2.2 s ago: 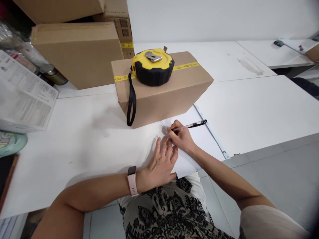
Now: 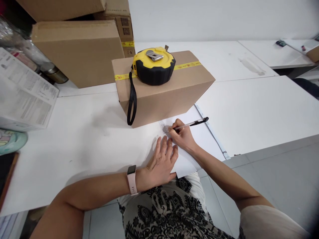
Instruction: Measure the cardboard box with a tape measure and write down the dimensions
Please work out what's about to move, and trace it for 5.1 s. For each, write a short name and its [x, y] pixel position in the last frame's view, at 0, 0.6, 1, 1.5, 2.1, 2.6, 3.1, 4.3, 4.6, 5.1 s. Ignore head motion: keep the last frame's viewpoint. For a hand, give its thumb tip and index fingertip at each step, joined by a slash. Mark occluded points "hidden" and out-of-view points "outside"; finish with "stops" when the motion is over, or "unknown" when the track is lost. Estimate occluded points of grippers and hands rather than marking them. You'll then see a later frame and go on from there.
cardboard box with yellow tape: [163, 90] [163, 90] [163, 90] [163, 90] [163, 90] [163, 90] [163, 90] [167, 94] [164, 120] [170, 140]
yellow and black tape measure: [154, 66] [154, 66] [154, 66] [154, 66] [154, 66] [157, 63] [153, 64] [117, 141] [68, 172] [77, 187]
black and clear pen: [189, 125] [189, 124] [189, 124] [185, 136] [185, 140] [185, 139] [201, 118] [224, 151] stops
left hand: [177, 173]/[176, 146] [177, 173]/[176, 146] [177, 173]/[175, 146] [176, 172]/[175, 146] [148, 113]/[132, 84] [171, 85]/[141, 42] [163, 79]/[145, 48] [87, 148]/[114, 115] unknown
right hand: [168, 129]/[175, 131] [169, 128]/[175, 131] [168, 128]/[175, 131] [181, 123]/[175, 122] [203, 108]/[204, 99] [180, 129]/[182, 125] [202, 119]/[198, 117] [211, 95]/[204, 84] [211, 103]/[201, 92] [244, 112]/[214, 117]

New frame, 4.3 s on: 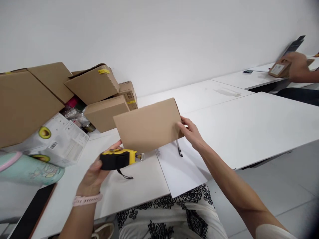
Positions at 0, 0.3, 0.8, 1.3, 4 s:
cardboard box with yellow tape: [149, 126] [145, 141] [144, 151] stops
yellow and black tape measure: [118, 159] [91, 174] [97, 165] [111, 164] outside
left hand: [102, 158]/[119, 143] [66, 167]/[93, 145] [75, 171]/[97, 142] [93, 164]/[105, 157] outside/[155, 222]
right hand: [177, 122]/[175, 116] [174, 127]/[171, 121] [161, 129]/[159, 134] [162, 127]/[172, 133] [149, 109]/[156, 109]

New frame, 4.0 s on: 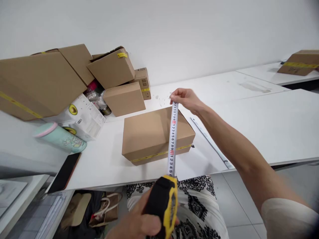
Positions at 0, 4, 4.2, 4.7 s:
yellow and black tape measure: [162, 206] [195, 183] [200, 184] [194, 183]
left hand: [155, 228]/[166, 193] [200, 178]/[204, 176] [209, 184]/[208, 176] [200, 182]/[203, 172]
right hand: [168, 96]/[174, 97] [164, 102]/[164, 104] stops

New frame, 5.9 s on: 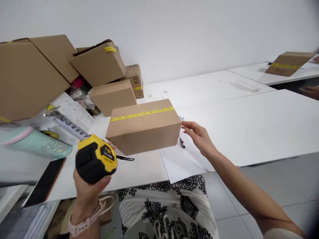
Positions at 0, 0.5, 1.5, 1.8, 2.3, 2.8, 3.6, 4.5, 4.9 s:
cardboard box with yellow tape: [145, 127] [140, 120] [142, 111] stops
yellow and black tape measure: [96, 159] [96, 136] [129, 103] stops
black and clear pen: [181, 141] [181, 141] [181, 141] [181, 141] [185, 122] [168, 132] [172, 139] stops
left hand: [114, 171]/[97, 142] [98, 148]/[100, 127] [132, 110]/[131, 98] [135, 111]/[131, 98] [164, 149]/[165, 151] [177, 178]/[170, 155] [173, 167]/[168, 154] [171, 164]/[166, 152] [170, 164]/[166, 153]
right hand: [184, 127]/[180, 123] [169, 117]/[169, 106] [162, 98]/[161, 101] [171, 123]/[176, 123] [182, 121]/[179, 119] [163, 129]/[157, 134] [159, 140]/[161, 140] [159, 143]/[163, 144] [159, 144]/[163, 145]

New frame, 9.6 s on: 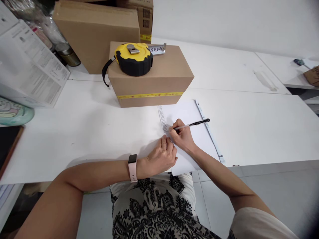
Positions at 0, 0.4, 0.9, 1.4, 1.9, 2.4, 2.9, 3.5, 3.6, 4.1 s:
yellow and black tape measure: [134, 58] [134, 58] [134, 58] [134, 58] [134, 58] [134, 58] [134, 55] [143, 134] [146, 145] [139, 116]
black and clear pen: [190, 125] [190, 125] [191, 124] [191, 124] [192, 125] [183, 129] stops
left hand: [176, 155]/[171, 142] [176, 155]/[171, 142] [176, 155]/[171, 143] [176, 155]/[171, 142] [176, 154]/[172, 144] [132, 71]/[102, 20] [145, 76]/[125, 41] [157, 153]/[130, 110] [158, 163]/[131, 122] [149, 134]/[125, 94]
right hand: [169, 129]/[175, 131] [170, 128]/[175, 131] [170, 128]/[176, 130] [170, 128]/[176, 131] [192, 118]/[183, 113] [193, 116]/[184, 110] [191, 115]/[183, 112] [200, 115]/[183, 114] [206, 116]/[178, 118] [190, 101]/[179, 100]

